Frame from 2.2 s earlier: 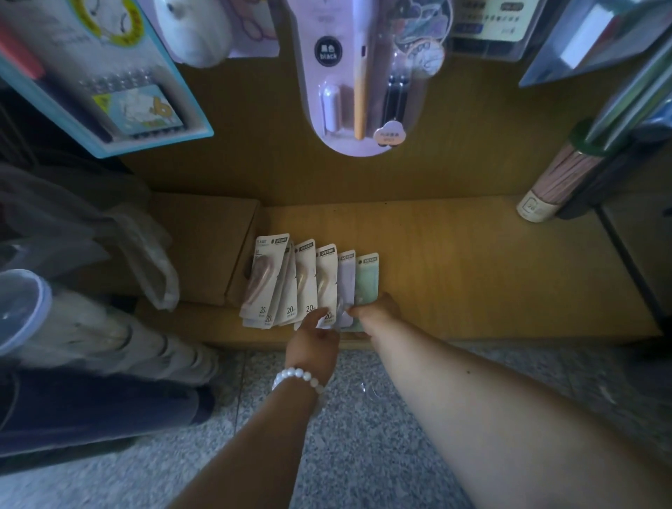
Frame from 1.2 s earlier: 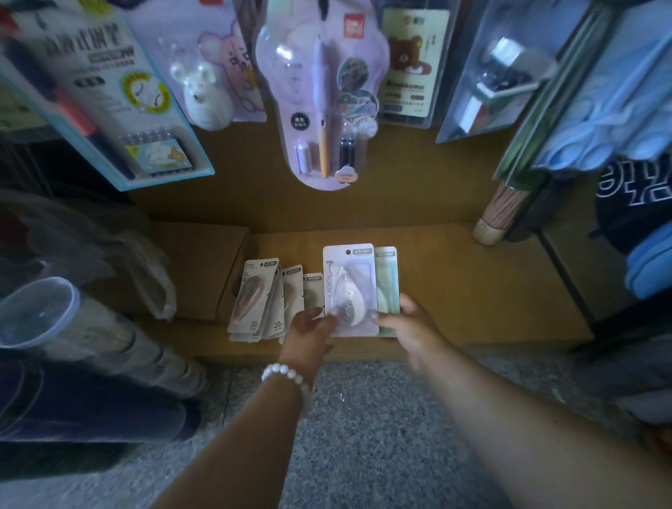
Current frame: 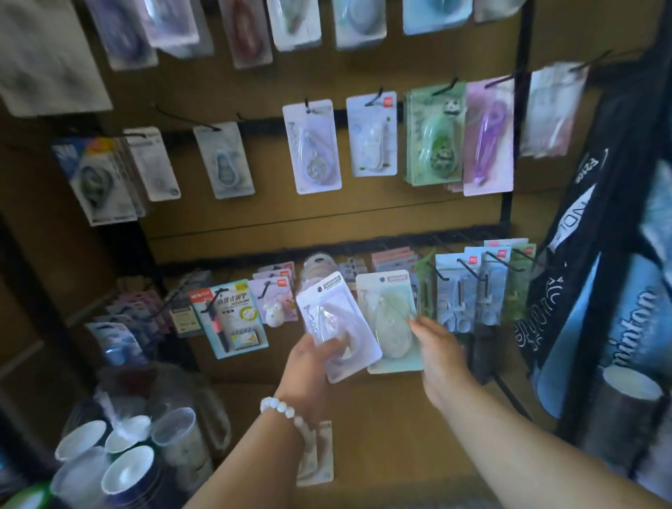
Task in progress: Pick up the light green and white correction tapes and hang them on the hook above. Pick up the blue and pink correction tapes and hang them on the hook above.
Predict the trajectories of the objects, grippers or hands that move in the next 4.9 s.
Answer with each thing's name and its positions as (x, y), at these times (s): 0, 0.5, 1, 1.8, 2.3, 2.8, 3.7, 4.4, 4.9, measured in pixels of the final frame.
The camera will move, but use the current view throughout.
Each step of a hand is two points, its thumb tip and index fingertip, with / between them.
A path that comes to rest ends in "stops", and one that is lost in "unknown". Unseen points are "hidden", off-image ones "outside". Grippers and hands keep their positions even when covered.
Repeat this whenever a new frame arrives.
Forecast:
light green correction tape pack: (390, 322) (350, 202) (319, 146) (309, 145) (309, 145) hidden hidden hidden hidden
white correction tape on lavender card: (338, 326) (301, 287) (298, 278) (298, 269) (318, 241) (318, 152) stops
left hand: (351, 338)/(351, 328) (307, 296)/(306, 280) (299, 285)/(298, 273) (300, 273)/(300, 262) (314, 249)/(319, 250) (289, 254)/(308, 263) (292, 271)/(304, 275) (278, 337)/(287, 341) (265, 396)/(272, 404)
right hand: (404, 318)/(393, 322) (370, 193)/(365, 196) (337, 132)/(336, 139) (343, 152)/(350, 185) (329, 222)/(339, 248) (328, 131)/(324, 148) (325, 137)/(333, 156) (336, 296)/(331, 306) (320, 373)/(318, 389)

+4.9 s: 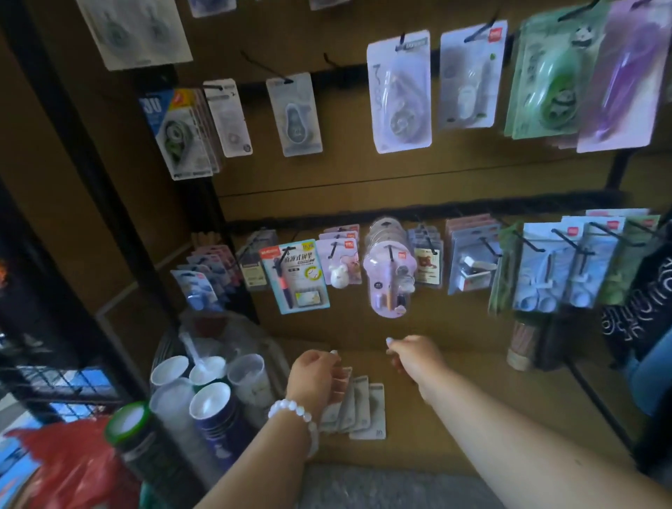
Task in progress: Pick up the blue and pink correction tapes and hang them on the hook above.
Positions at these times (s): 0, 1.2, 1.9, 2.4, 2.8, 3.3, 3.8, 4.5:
blue correction tape pack: hidden hidden (336, 372) (333, 384) (358, 363) (359, 348) (358, 321) (322, 102)
pink correction tape pack: hidden (332, 387) (329, 408) (319, 424) (329, 410) (331, 355) (321, 320) (296, 211)
left hand: (333, 353)/(339, 362) (327, 408)/(322, 403) (329, 408)/(328, 410) (318, 427)/(316, 425) (326, 410)/(324, 411) (339, 364)/(337, 366) (341, 330)/(336, 333) (275, 201)/(280, 199)
right hand: (387, 338)/(386, 354) (340, 392)/(345, 400) (352, 392)/(346, 403) (347, 397)/(348, 401) (389, 370)/(383, 371) (391, 352)/(385, 355) (384, 322)/(378, 331) (357, 102)/(352, 107)

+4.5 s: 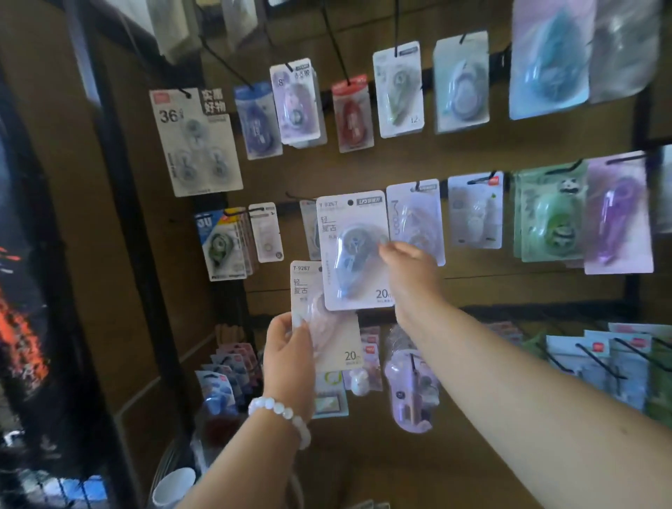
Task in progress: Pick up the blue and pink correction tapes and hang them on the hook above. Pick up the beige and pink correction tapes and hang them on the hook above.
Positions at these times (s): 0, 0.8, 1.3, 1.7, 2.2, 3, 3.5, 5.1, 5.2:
blue correction tape pack: (355, 251) (357, 242) (358, 233) (355, 226) (355, 226) hidden hidden hidden hidden
pink correction tape pack: (324, 326) (321, 323) (318, 317) (329, 306) (348, 283) (357, 242) (358, 234) hidden hidden
left hand: (306, 318)/(311, 315) (304, 322)/(307, 321) (299, 317)/(300, 314) (306, 309)/(314, 314) (316, 293)/(327, 313) (308, 321)/(324, 325) (306, 334)/(323, 341) unknown
right hand: (381, 238)/(376, 239) (386, 231)/(380, 236) (384, 220)/(391, 236) (356, 269)/(364, 295) (375, 267)/(378, 291) (384, 228)/(378, 248) (382, 222)/(387, 231) outside outside

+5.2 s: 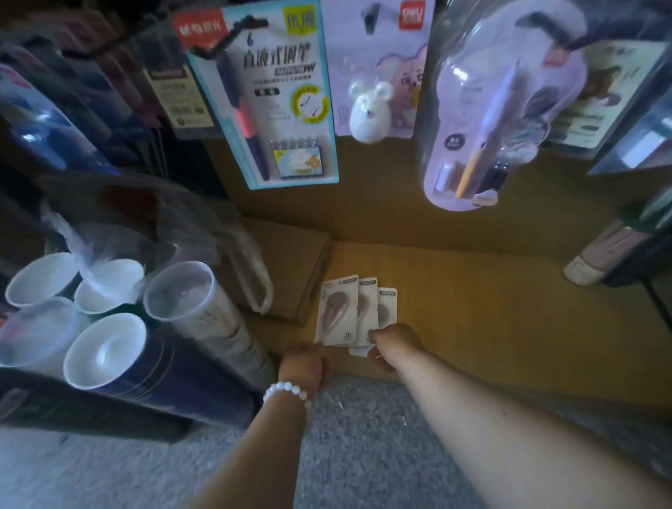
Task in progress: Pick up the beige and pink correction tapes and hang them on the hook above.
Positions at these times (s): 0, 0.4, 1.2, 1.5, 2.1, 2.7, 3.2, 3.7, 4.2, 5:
pink correction tape pack: (337, 311) (336, 308) (334, 336) (327, 344) (319, 349) hidden hidden hidden hidden hidden
beige correction tape pack: (366, 310) (366, 310) (366, 310) (356, 311) (361, 296) (341, 338) (341, 348) (338, 354) (342, 353) (347, 318)
beige correction tape pack: (385, 312) (385, 312) (385, 312) (385, 312) (385, 312) (385, 312) (385, 312) (366, 303) (404, 311) hidden
left hand: (317, 351)/(322, 346) (312, 367)/(318, 367) (338, 328)/(330, 329) (332, 335)/(326, 331) (326, 336)/(319, 339) (344, 330)/(334, 328) (346, 339)/(332, 336) (342, 350)/(334, 346) (346, 346)/(336, 343) (385, 327)/(373, 319)
right hand: (370, 333)/(367, 346) (346, 328)/(348, 339) (385, 320)/(379, 340) (363, 331)/(371, 338) (377, 313)/(378, 314) (384, 341)/(385, 349) (383, 311)/(401, 308) (394, 295)/(398, 305) (425, 288)/(421, 283) (443, 258)/(441, 253)

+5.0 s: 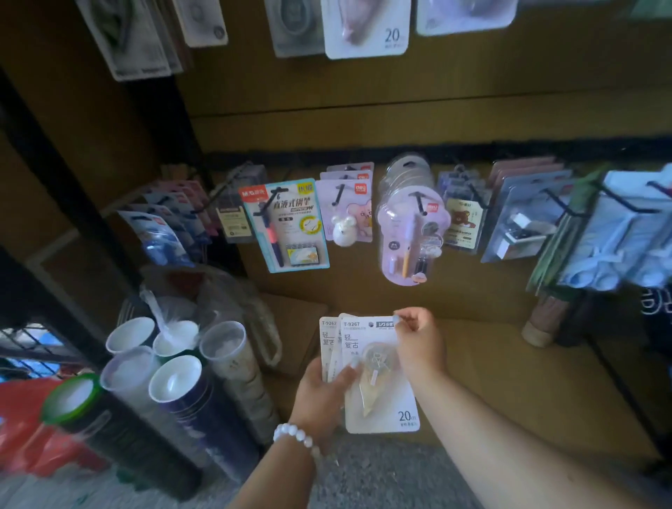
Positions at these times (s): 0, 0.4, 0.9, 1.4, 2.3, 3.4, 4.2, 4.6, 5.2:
pink correction tape pack: hidden (319, 334) (258, 231) (219, 151) (201, 122) (208, 142) (252, 103) (300, 137) (296, 150)
beige correction tape pack: (332, 357) (332, 334) (286, 231) (296, 193) (291, 162) (287, 172) (345, 91) outside outside
beige correction tape pack: (378, 374) (400, 400) (392, 272) (401, 51) outside outside outside hidden hidden
left hand: (358, 363)/(351, 361) (357, 345)/(349, 342) (312, 236)/(318, 241) (266, 164)/(280, 171) (246, 132)/(261, 149) (250, 148)/(261, 158) (266, 143)/(292, 141) (264, 130)/(284, 132) (266, 154)/(290, 159)
right hand: (398, 317)/(395, 314) (397, 294)/(392, 307) (396, 236)/(391, 273) (436, 89)/(411, 143) outside outside (386, 26)/(384, 97) outside outside

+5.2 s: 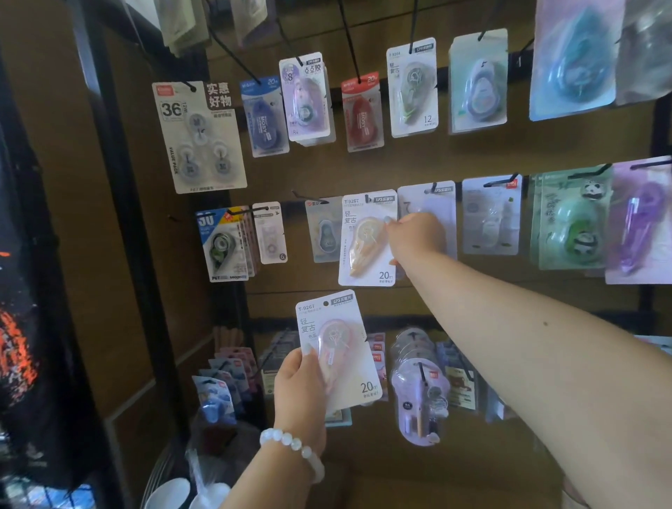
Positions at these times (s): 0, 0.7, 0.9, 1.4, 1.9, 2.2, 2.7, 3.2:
pink correction tape pack: (338, 352) (350, 340) (359, 329) (368, 238) (370, 245) (371, 242) (367, 238) (372, 238)
left hand: (318, 351)/(332, 354) (326, 337)/(344, 344) (330, 330)/(352, 347) (318, 334)/(346, 340) (320, 342)/(346, 347) (325, 345)/(349, 350) (327, 351)/(348, 354) (329, 350)/(352, 357)
right hand: (391, 216)/(391, 232) (378, 306)/(385, 332) (385, 309)/(388, 329) (396, 222)/(390, 239) (396, 227)/(391, 241) (399, 225)/(394, 234) (399, 227)/(401, 232) (395, 249)/(399, 271)

